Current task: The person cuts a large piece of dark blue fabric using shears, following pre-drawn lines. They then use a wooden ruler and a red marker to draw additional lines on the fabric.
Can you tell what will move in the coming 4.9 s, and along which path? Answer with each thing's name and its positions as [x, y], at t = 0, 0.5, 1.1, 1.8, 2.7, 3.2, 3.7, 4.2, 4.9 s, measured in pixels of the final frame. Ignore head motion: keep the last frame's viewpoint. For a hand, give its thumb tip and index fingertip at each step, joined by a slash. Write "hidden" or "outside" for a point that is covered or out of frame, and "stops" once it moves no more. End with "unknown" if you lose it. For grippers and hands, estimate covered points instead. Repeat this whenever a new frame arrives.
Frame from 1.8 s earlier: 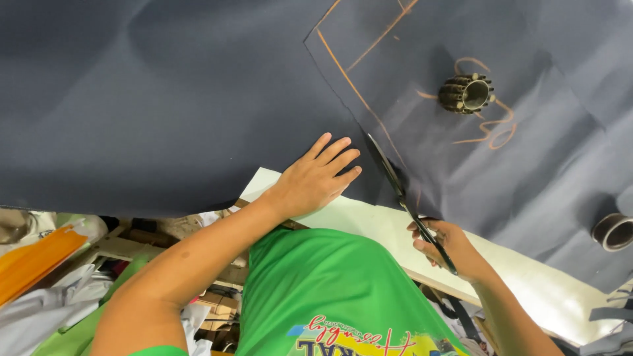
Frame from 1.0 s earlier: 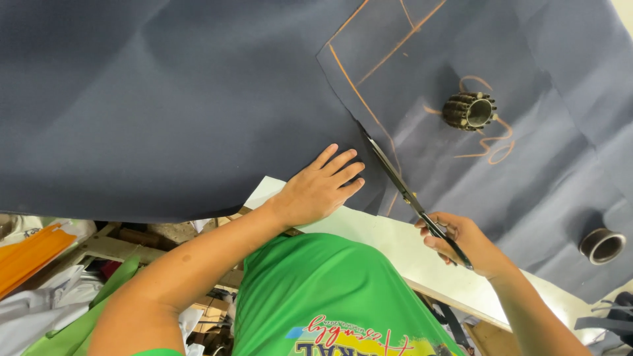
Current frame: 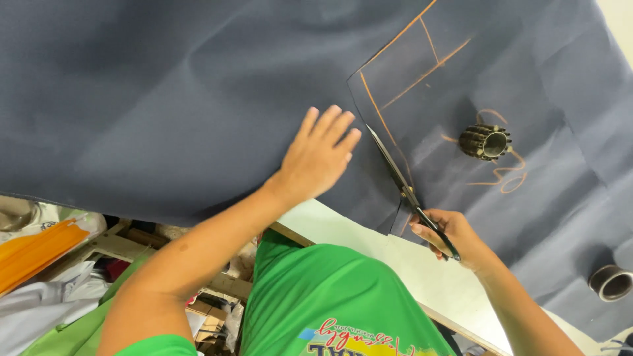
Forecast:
black-handled tailor's shears: [410, 196] [401, 178] [391, 162] [382, 160] [320, 180] [300, 139] [300, 122] [312, 99] [340, 66]
large dark blue fabric sheet: [218, 119] [209, 104] [186, 84] [158, 47] outside outside outside outside outside
left hand: [350, 152]/[358, 132] [343, 147]/[354, 129] [340, 146]/[352, 127] [341, 160]/[349, 128] [321, 77]/[353, 48] [319, 73]/[352, 44] [323, 72]/[347, 44] [323, 69]/[345, 42] [314, 66]/[341, 47]
right hand: [413, 227]/[411, 225] [401, 212]/[403, 208] [391, 194]/[392, 192] [381, 196]/[387, 192] [303, 206]/[294, 219] [271, 144]/[266, 158] [260, 126]/[258, 145] [285, 106]/[270, 121] [323, 65]/[298, 84]

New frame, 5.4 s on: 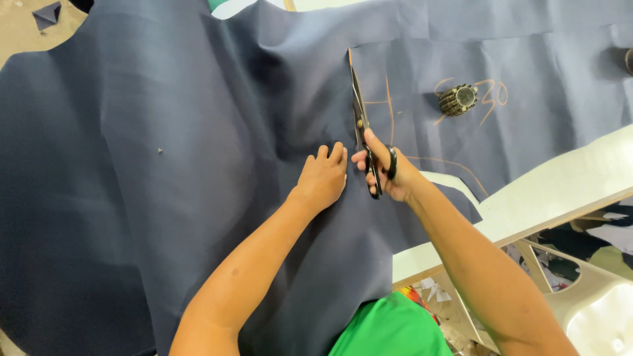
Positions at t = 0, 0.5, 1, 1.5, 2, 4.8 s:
black-handled tailor's shears: [362, 127] [360, 103] [359, 76] [356, 59] [355, 47] [552, 182]
large dark blue fabric sheet: [193, 178] [188, 175] [189, 168] [184, 165] [183, 166] [319, 122]
left hand: [339, 177]/[341, 154] [340, 178]/[342, 155] [341, 180]/[343, 155] [341, 179]/[342, 155] [341, 180]/[342, 157] [411, 321]/[396, 348]
right hand: [365, 130]/[355, 159] [357, 112]/[348, 136] [353, 83]/[346, 110] [354, 65]/[344, 93] [354, 49]/[344, 82] [536, 202]/[530, 206]

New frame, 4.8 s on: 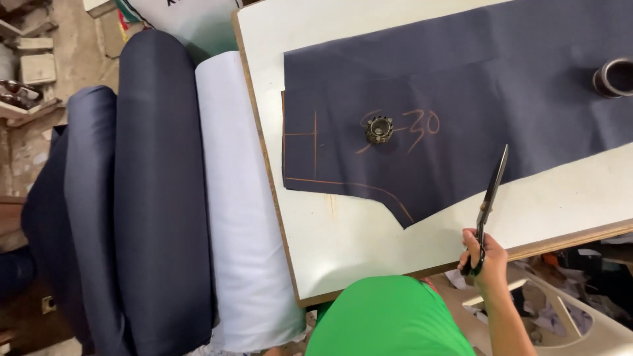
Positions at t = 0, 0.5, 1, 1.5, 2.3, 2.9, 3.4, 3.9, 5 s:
black-handled tailor's shears: [486, 211] [465, 220] outside outside stops
wooden ruler: hidden hidden outside outside outside outside outside [583, 81] [314, 213]
dark blue trouser panel marked S-30: [455, 133] [455, 133] [455, 133] [455, 133] [455, 133] [455, 133] [455, 133] [455, 133] [466, 150]
long dark blue fabric strip: [460, 38] [460, 38] [504, 3] outside outside [489, 1] [463, 7] stops
left hand: [308, 334]/outside [362, 111]/[361, 97] [431, 26]/[414, 25] [583, 12]/[569, 1] [580, 9]/outside [585, 5]/outside [581, 8]/outside [566, 6]/[575, 4] [303, 223]/[300, 200]
right hand: [467, 232]/[466, 236] [467, 241]/[466, 240] outside outside outside outside outside outside/[632, 100] [539, 148]/[521, 140]

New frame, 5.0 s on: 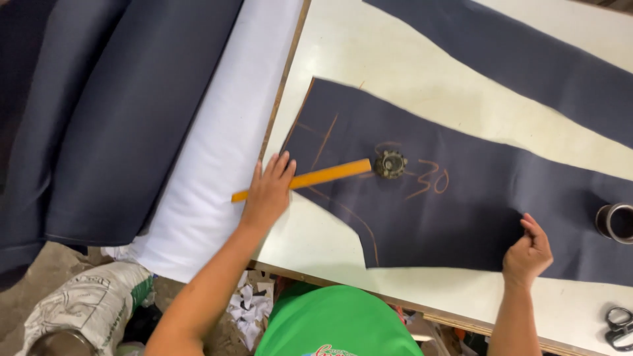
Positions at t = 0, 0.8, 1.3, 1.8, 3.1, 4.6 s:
wooden ruler: [302, 181] [287, 172] [314, 166] [308, 160] [347, 104] [331, 154]
red chalk marker: hidden hidden [335, 242] [282, 188] [310, 175] hidden
dark blue trouser panel marked S-30: [465, 203] [457, 212] [457, 212] [457, 212] [448, 205] [438, 201]
left hand: [285, 184]/[295, 162] [267, 202]/[265, 180] [297, 228]/[307, 213] [287, 192]/[289, 189] [307, 175]/[314, 176] [304, 200]/[298, 203]
right hand: [532, 237]/[522, 221] [537, 261]/[537, 249] [343, 219]/[332, 217] [307, 191]/[305, 167] [333, 195]/[335, 162] [322, 193]/[332, 156]

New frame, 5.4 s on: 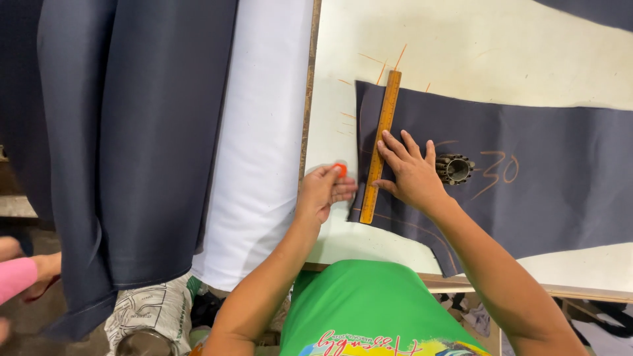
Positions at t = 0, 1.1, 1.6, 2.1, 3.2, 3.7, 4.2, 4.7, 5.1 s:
wooden ruler: [381, 146] [382, 143] [382, 147] [354, 167] [346, 161] [344, 156] [344, 156] [345, 156] [339, 155]
red chalk marker: [339, 170] hidden hidden [321, 241] [418, 88] [424, 80] [421, 83] [380, 120] [374, 136]
dark blue trouser panel marked S-30: [514, 178] [513, 168] [520, 178] [531, 194] [536, 183] [527, 181] stops
left hand: [339, 168]/[342, 170] [378, 133]/[377, 128] [360, 183]/[356, 188] [317, 240]/[321, 227] [372, 179]/[367, 164] [373, 178]/[368, 162] [373, 178]/[368, 162] [372, 179]/[369, 162] [373, 182]/[367, 174]
right hand: [375, 186]/[379, 143] [375, 186]/[380, 145] [374, 188]/[379, 145] [379, 187]/[357, 174] [420, 91]/[419, 86] [425, 83]/[422, 80] [422, 87]/[419, 86] [386, 125]/[377, 118] [384, 138]/[376, 136]

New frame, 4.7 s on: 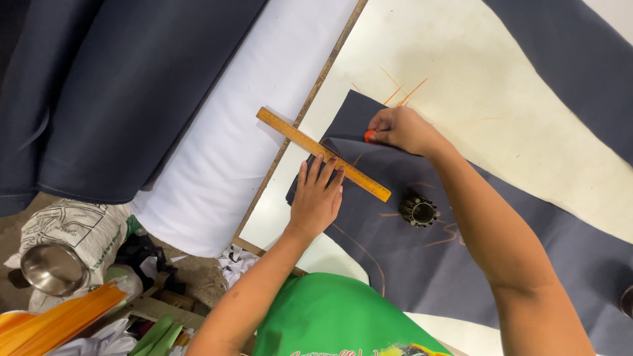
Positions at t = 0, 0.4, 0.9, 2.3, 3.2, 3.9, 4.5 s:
wooden ruler: [324, 154] [320, 151] [316, 148] [321, 151] [323, 159] [303, 142] [350, 227]
red chalk marker: [371, 135] [359, 148] [351, 151] hidden [416, 135] [427, 273] [415, 264]
dark blue trouser panel marked S-30: [475, 247] [476, 249] [471, 246] [482, 248] [486, 260] stops
left hand: [340, 187]/[344, 170] [340, 191]/[338, 181] [341, 191]/[341, 173] [341, 187]/[346, 169] [333, 177]/[339, 160] [269, 178]/[265, 166] [357, 270]/[346, 249]
right hand: [373, 142]/[369, 133] [366, 154]/[361, 149] [355, 156]/[350, 153] [385, 146]/[383, 150] [412, 139]/[416, 137] [429, 278]/[432, 276] [415, 269]/[413, 263]

